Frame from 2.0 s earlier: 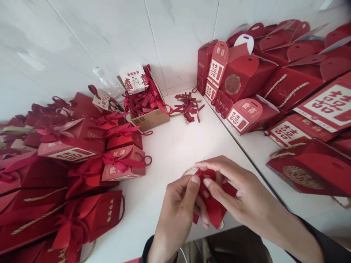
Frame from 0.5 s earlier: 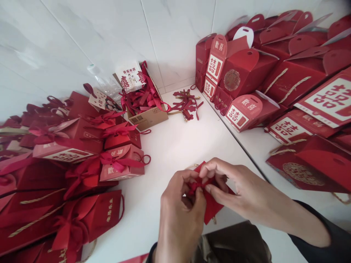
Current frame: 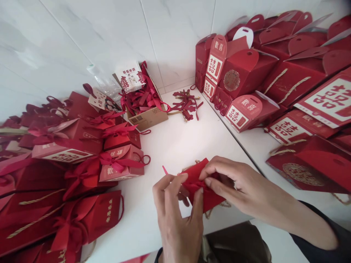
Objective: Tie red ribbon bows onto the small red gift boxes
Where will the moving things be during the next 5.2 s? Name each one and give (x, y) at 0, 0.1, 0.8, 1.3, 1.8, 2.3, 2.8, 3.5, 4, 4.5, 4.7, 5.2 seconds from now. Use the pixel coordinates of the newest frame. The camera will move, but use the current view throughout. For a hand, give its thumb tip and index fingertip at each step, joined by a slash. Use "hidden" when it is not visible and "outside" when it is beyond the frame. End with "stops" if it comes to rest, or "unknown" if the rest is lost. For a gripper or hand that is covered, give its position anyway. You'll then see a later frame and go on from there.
red satin ribbon: (197, 184) (200, 182) (201, 184) (200, 182) (199, 183) (197, 184) (195, 182) (195, 183) (194, 186) (192, 186) (192, 189) (193, 186)
left hand: (190, 188)/(187, 177) (189, 187)/(180, 181) (192, 186)/(197, 191) (192, 190)/(195, 190) (188, 188)/(195, 191) (184, 184)/(190, 188) (178, 186)/(182, 181) (176, 187)/(176, 178) (179, 184)/(180, 180) (186, 186)/(182, 174) stops
right hand: (206, 179)/(202, 185) (206, 176)/(205, 184) (209, 172)/(206, 177) (208, 173)/(204, 171) (204, 174)/(198, 166) (209, 172)/(205, 173) (210, 172)/(210, 175) (212, 174)/(210, 175) (210, 170)/(211, 175) (206, 182)/(203, 177) (203, 177)/(198, 182) (213, 171)/(205, 167)

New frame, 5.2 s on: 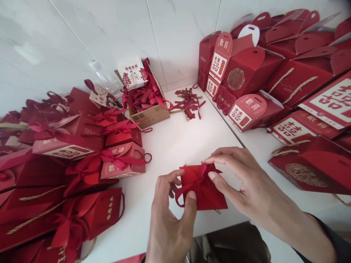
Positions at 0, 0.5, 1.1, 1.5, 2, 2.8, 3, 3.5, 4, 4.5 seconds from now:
red satin ribbon: (196, 185) (198, 182) (198, 185) (199, 185) (198, 185) (197, 187) (198, 186) (204, 188) (201, 185) (197, 180)
left hand: (186, 186)/(183, 174) (189, 187)/(196, 185) (186, 185)/(184, 173) (193, 188)/(190, 171) (184, 187)/(178, 168) (182, 189)/(182, 169) (181, 192)/(183, 171) (183, 197)/(181, 176) (187, 200)/(188, 176) (192, 182)/(196, 183)
right hand: (216, 170)/(208, 166) (217, 170)/(214, 174) (218, 177)/(216, 180) (212, 175)/(210, 179) (218, 175)/(213, 183) (206, 181)/(207, 188) (206, 167)/(198, 159) (209, 164)/(214, 174) (209, 159)/(211, 167) (204, 158)/(206, 167)

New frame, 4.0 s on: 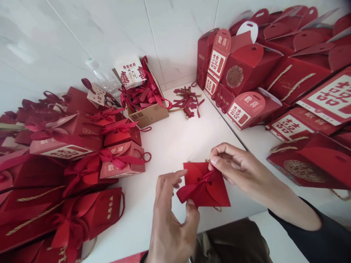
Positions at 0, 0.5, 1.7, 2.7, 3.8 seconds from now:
small red gift box with gold rope handles: (206, 186) (200, 188) (190, 189) (196, 193) (190, 198)
red satin ribbon: (201, 183) (196, 179) (188, 186) (189, 188) (185, 193)
left hand: (187, 198)/(188, 175) (191, 180)/(195, 181) (163, 194)/(157, 182) (172, 203)/(177, 204) (171, 209)/(170, 206)
right hand: (208, 157)/(210, 165) (203, 156)/(205, 165) (214, 170)/(215, 174) (193, 172)/(193, 177) (197, 174)/(198, 174)

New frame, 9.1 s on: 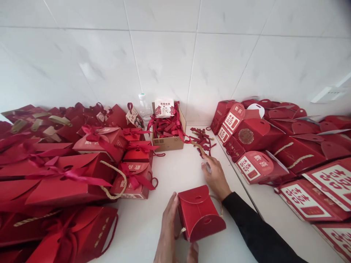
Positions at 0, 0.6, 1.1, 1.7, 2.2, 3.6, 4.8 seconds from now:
red satin ribbon: hidden (185, 136) (207, 141) (232, 164) (242, 168) (222, 188) (222, 198)
left hand: (191, 234)/(173, 199) (180, 150)/(187, 151) (208, 165)/(215, 154) (205, 188)/(210, 176) (194, 200)/(189, 189) (205, 214)/(216, 191) (198, 205)/(208, 199)
right hand: (198, 163)/(199, 156) (199, 162)/(200, 156) (202, 159)/(199, 156) (261, 134)/(255, 145) (251, 149)/(251, 165) (224, 187)/(225, 198) (224, 200)/(228, 204)

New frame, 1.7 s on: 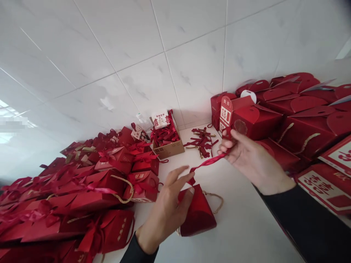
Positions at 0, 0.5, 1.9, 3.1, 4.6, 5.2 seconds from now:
small red gift box with gold rope handles: (196, 212) (196, 208) (198, 207) (196, 206) (189, 212) (189, 212)
red satin ribbon: (207, 162) (210, 166) (200, 186) (206, 195) (217, 195) (217, 195)
left hand: (190, 187)/(196, 175) (184, 199)/(182, 190) (193, 210)/(199, 189) (189, 203)/(195, 197) unknown
right hand: (229, 129)/(230, 139) (217, 146)/(224, 161) (202, 185)/(209, 194) (211, 197)/(215, 200) unknown

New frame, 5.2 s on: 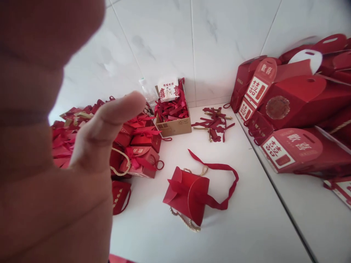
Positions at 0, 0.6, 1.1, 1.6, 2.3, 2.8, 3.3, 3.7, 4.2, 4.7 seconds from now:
small red gift box with gold rope handles: (187, 196) (187, 196) (187, 196) (187, 197) (188, 198) (190, 199) (196, 196) (199, 196) stops
red satin ribbon: (233, 187) (233, 187) (233, 187) (216, 169) (217, 169) (219, 169) (154, 194) (167, 198) (172, 180) (170, 188)

